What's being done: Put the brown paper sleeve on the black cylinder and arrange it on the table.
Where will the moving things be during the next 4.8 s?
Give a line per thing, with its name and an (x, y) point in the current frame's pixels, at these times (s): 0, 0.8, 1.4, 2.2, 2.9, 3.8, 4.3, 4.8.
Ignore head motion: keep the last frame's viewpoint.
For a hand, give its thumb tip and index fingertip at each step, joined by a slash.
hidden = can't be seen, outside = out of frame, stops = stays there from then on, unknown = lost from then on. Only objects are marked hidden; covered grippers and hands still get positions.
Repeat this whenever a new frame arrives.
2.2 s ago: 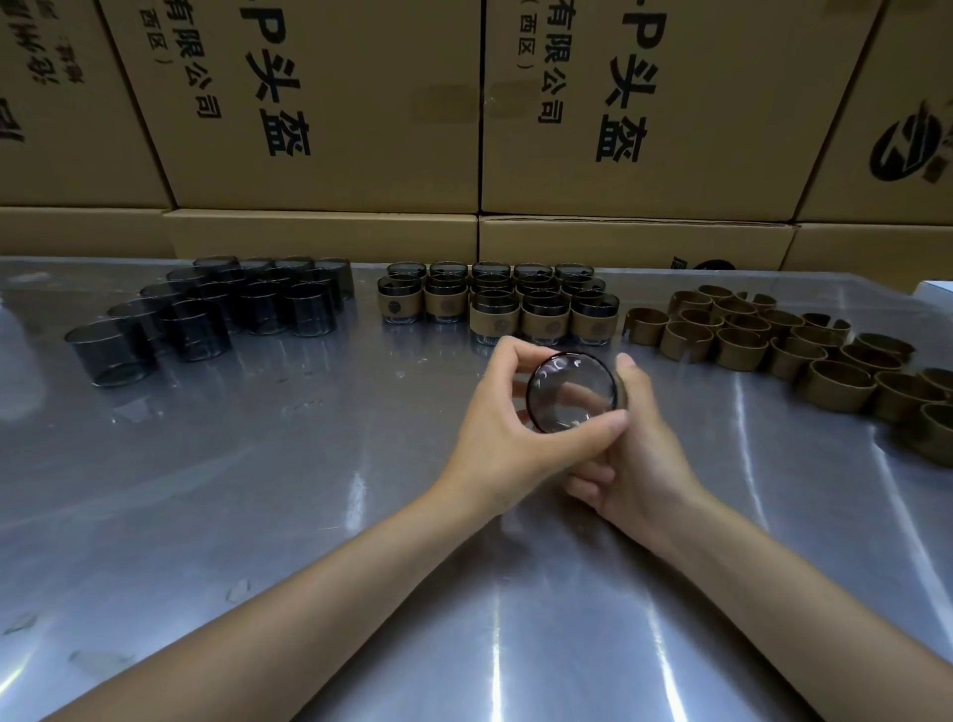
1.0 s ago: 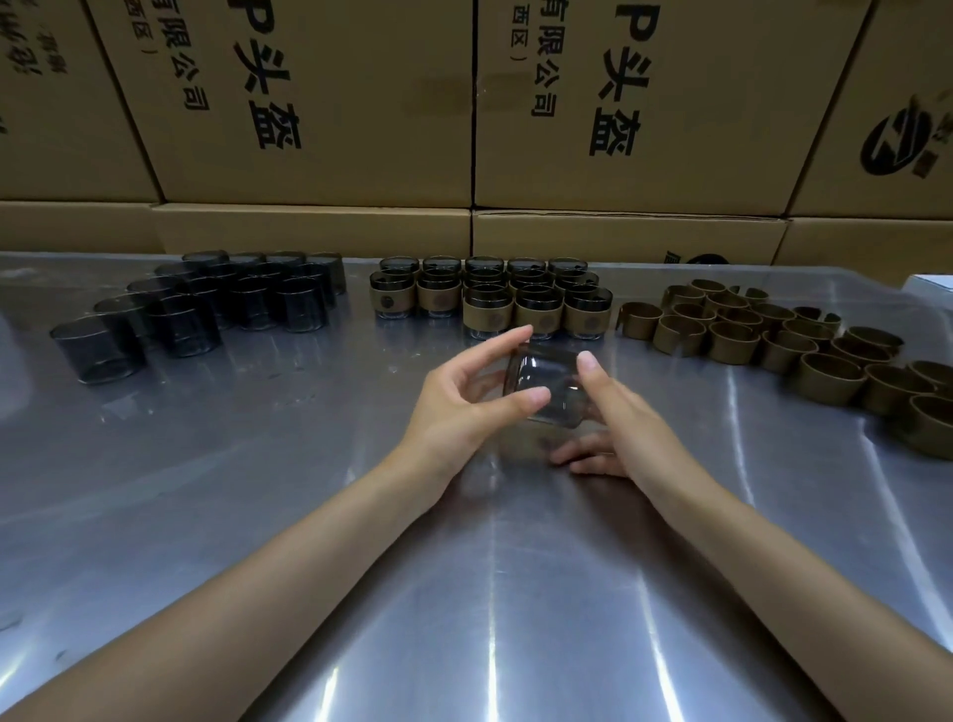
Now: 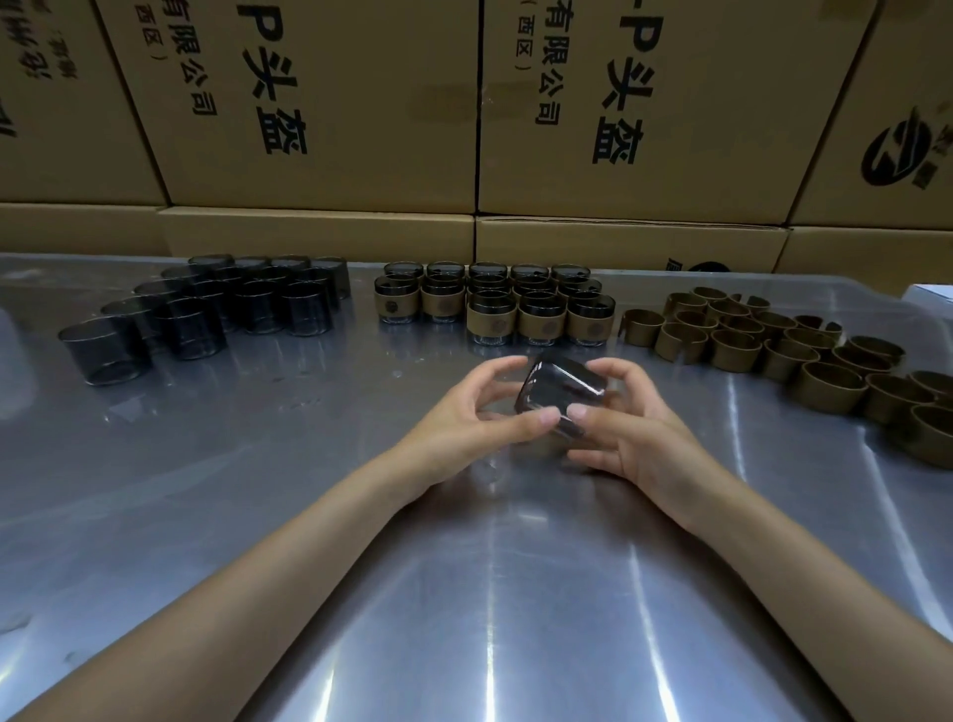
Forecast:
smoky black glass cylinder: (560, 393) (554, 419) (551, 424) (551, 425) (554, 430) (554, 430) (558, 428) (565, 417)
brown paper sleeve: (828, 389) (828, 389) (828, 389) (649, 331) (547, 373) (562, 389) (572, 383) (568, 377)
left hand: (551, 418)/(535, 361) (570, 445)/(550, 381) (563, 428)/(541, 372) (568, 424)/(536, 352) (534, 385)/(546, 383) (566, 400)/(552, 362) (561, 378)/(575, 378) (531, 362)/(565, 381)
right hand: (570, 413)/(577, 366) (528, 459)/(554, 364) (727, 388)/(739, 364) (607, 327)/(615, 306) (599, 363)/(575, 337) (581, 370)/(551, 375) (577, 379)/(552, 371) (590, 358)/(564, 371)

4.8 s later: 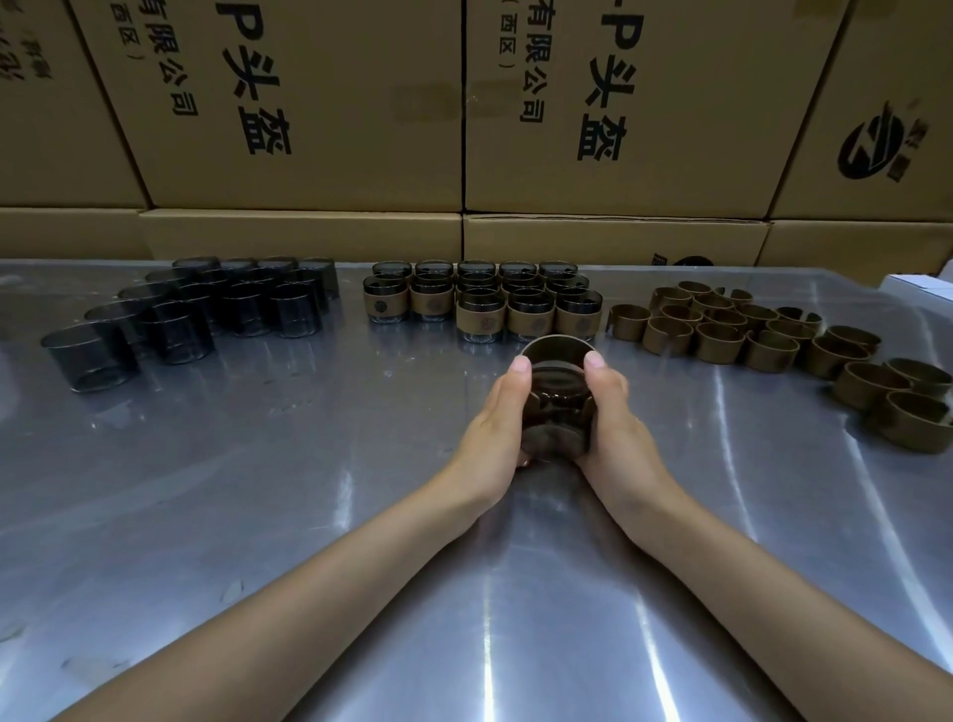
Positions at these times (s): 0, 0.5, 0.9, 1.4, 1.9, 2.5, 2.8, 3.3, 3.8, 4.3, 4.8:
smoky black glass cylinder: (555, 411) (549, 407) (547, 384) (559, 387) (556, 455) (557, 460) (546, 436) (440, 356) (425, 320) stops
brown paper sleeve: (557, 372) (551, 378) (549, 372) (560, 389) (557, 446) (557, 452) (549, 437) (440, 361) (425, 324) stops
left hand: (521, 359)/(554, 377) (505, 356)/(535, 347) (522, 342)/(554, 378) (526, 379)/(567, 388) (509, 346)/(521, 434) (518, 354)/(513, 434) (568, 414)/(524, 427) (462, 371)/(421, 323) (438, 322)/(393, 294) (443, 326)/(401, 293) (370, 370)/(371, 355)
right hand: (578, 353)/(553, 366) (576, 351)/(528, 363) (577, 357)/(529, 388) (613, 369)/(556, 381) (596, 342)/(590, 419) (591, 342)/(587, 423) (592, 347)/(568, 412) (567, 371)/(549, 388) (563, 378)/(547, 392) (559, 381)/(546, 393) (548, 407)/(537, 412)

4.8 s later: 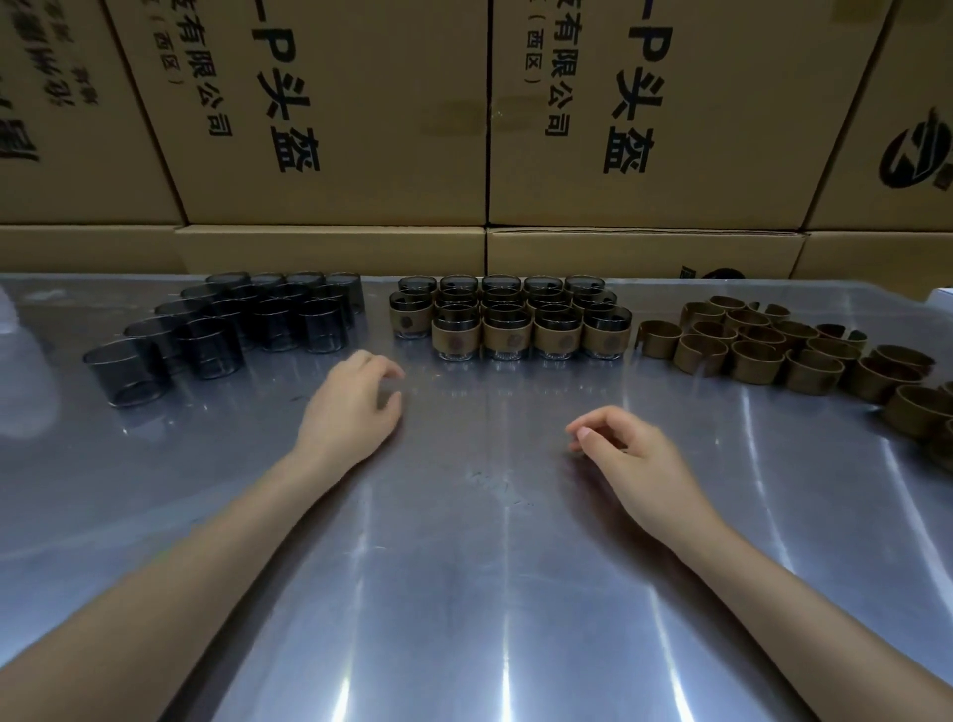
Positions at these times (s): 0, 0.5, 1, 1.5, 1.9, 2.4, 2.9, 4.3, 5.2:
smoky black glass cylinder: (323, 325) (319, 323) (446, 415) (569, 428) (560, 433) (544, 443) (568, 426) (587, 437) (653, 426)
left hand: (397, 387)/(397, 373) (334, 340)/(317, 306) (465, 414)/(443, 442) (594, 440)/(560, 362) (595, 459)/(564, 395) (525, 386)/(549, 407) (555, 432)/(560, 379) (636, 469)/(595, 381) (633, 447)/(622, 379)
right hand: (578, 429)/(567, 436) (576, 432)/(563, 438) (543, 455)/(547, 440) (548, 481)/(550, 410) (536, 484)/(555, 406) (527, 499)/(550, 419) (546, 484)/(570, 421) (609, 362)/(539, 430) (626, 386)/(567, 448)

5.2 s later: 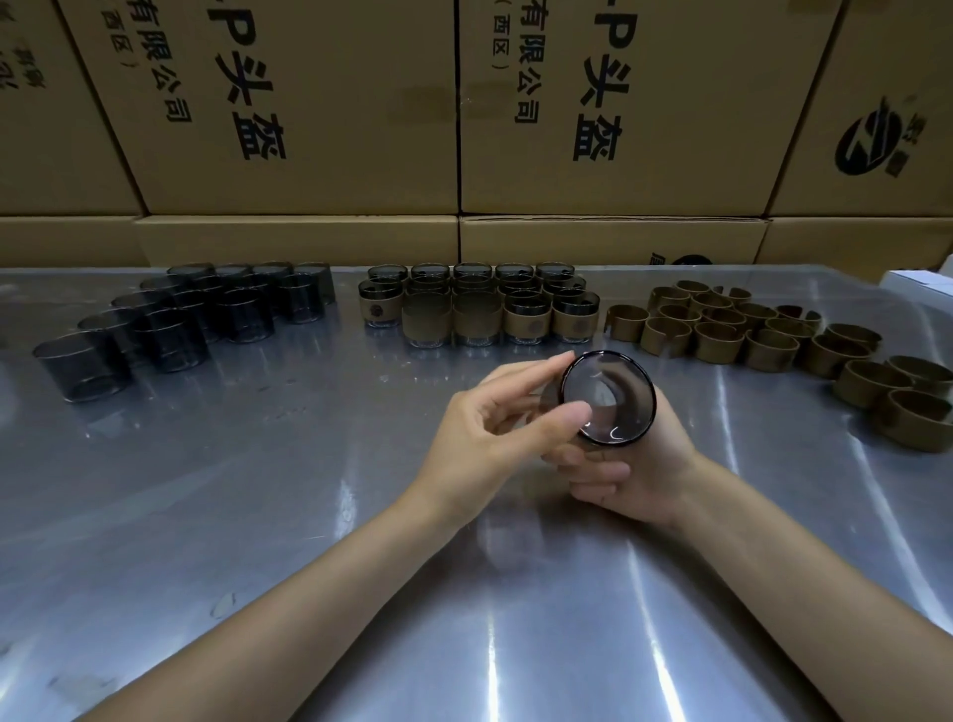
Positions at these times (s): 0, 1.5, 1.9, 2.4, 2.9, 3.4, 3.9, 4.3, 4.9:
smoky black glass cylinder: (605, 397) (528, 400) (546, 398) (524, 393) (537, 394) (522, 420) stops
brown paper sleeve: (666, 336) (666, 336) (666, 336) (666, 336) (666, 336) (666, 336) (663, 336) (647, 348) (524, 375)
left hand: (590, 421)/(581, 356) (525, 428)/(518, 353) (521, 366)/(537, 381) (503, 418)/(506, 346) (535, 431)/(522, 369) (537, 425)/(508, 360) (535, 425)/(506, 359) (538, 414)/(508, 354) (507, 377)/(512, 381)
right hand: (585, 363)/(529, 425) (550, 352)/(516, 378) (558, 401)/(542, 347) (536, 386)/(525, 374) (519, 444)/(537, 383) (564, 420)/(565, 358) (629, 359)/(641, 326) (629, 351)/(632, 335) (516, 391)/(524, 401)

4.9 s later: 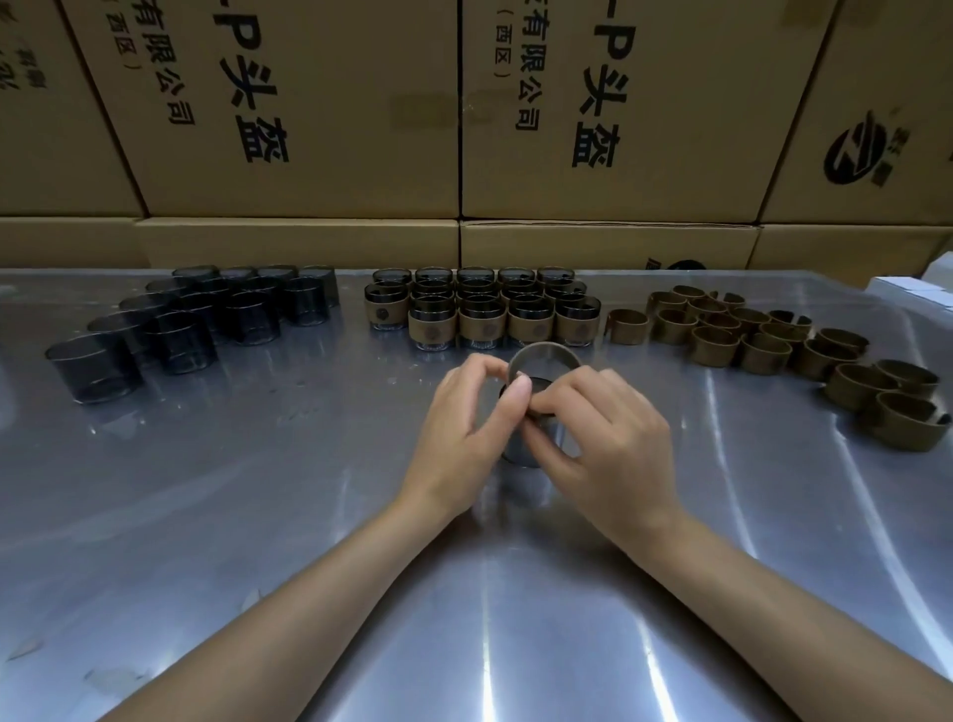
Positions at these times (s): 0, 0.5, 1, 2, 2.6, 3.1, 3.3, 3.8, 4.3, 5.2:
smoky black glass cylinder: (532, 426) (532, 426) (533, 420) (544, 419) (546, 415) (537, 401) (551, 405) (560, 443) (563, 464) (407, 367)
brown paper sleeve: (542, 378) (540, 389) (542, 384) (545, 384) (547, 397) (540, 394) (552, 407) (560, 420) (563, 450) (408, 372)
left hand: (523, 379)/(524, 383) (517, 385)/(523, 386) (515, 377)/(544, 372) (514, 368)/(558, 376) (518, 380)/(544, 375) (508, 369)/(538, 381) (523, 366)/(557, 384) (503, 347)/(561, 407) (507, 364)/(515, 443) (423, 381)/(378, 330)
right hand: (530, 393)/(537, 403) (549, 384)/(533, 359) (557, 383)/(530, 362) (563, 371)/(553, 356) (567, 375)/(568, 339) (555, 393)/(525, 406) (592, 417)/(534, 410) (593, 349)/(547, 414) (592, 353)/(590, 429) (568, 386)/(561, 390)

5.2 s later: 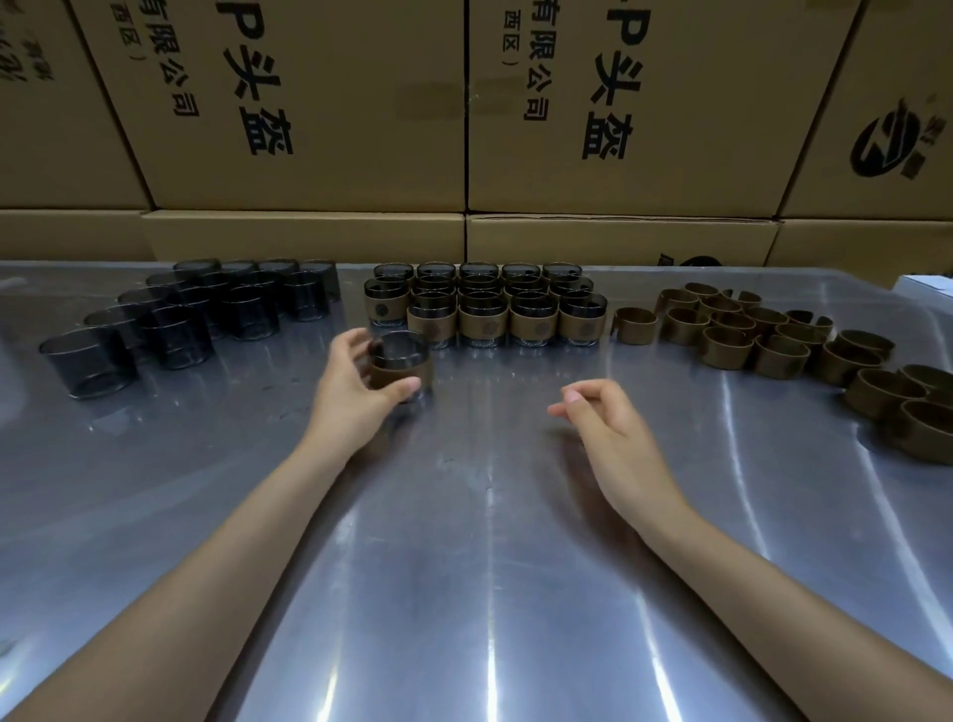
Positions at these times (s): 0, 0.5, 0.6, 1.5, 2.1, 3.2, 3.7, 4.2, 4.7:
smoky black glass cylinder: (399, 366) (376, 323) stops
brown paper sleeve: (399, 372) (376, 329) stops
smoky black glass cylinder: (88, 362) (88, 362) (88, 362) (88, 362) (130, 375) (539, 406) (517, 421) (525, 417) (539, 408)
left hand: (418, 380)/(373, 327) (389, 329)/(341, 294) (391, 327)/(347, 296) (287, 370)/(289, 346) (197, 380)/(158, 373) (560, 434)/(528, 358) (578, 427)/(512, 391) (506, 367)/(524, 385) (571, 439)/(533, 387)
right hand: (567, 390)/(559, 394) (558, 401)/(550, 402) (558, 401)/(550, 403) (552, 419)/(536, 420) (551, 420)/(539, 426) (520, 457)/(532, 380) (499, 472)/(508, 389) (502, 469)/(518, 383) (514, 460)/(528, 386)

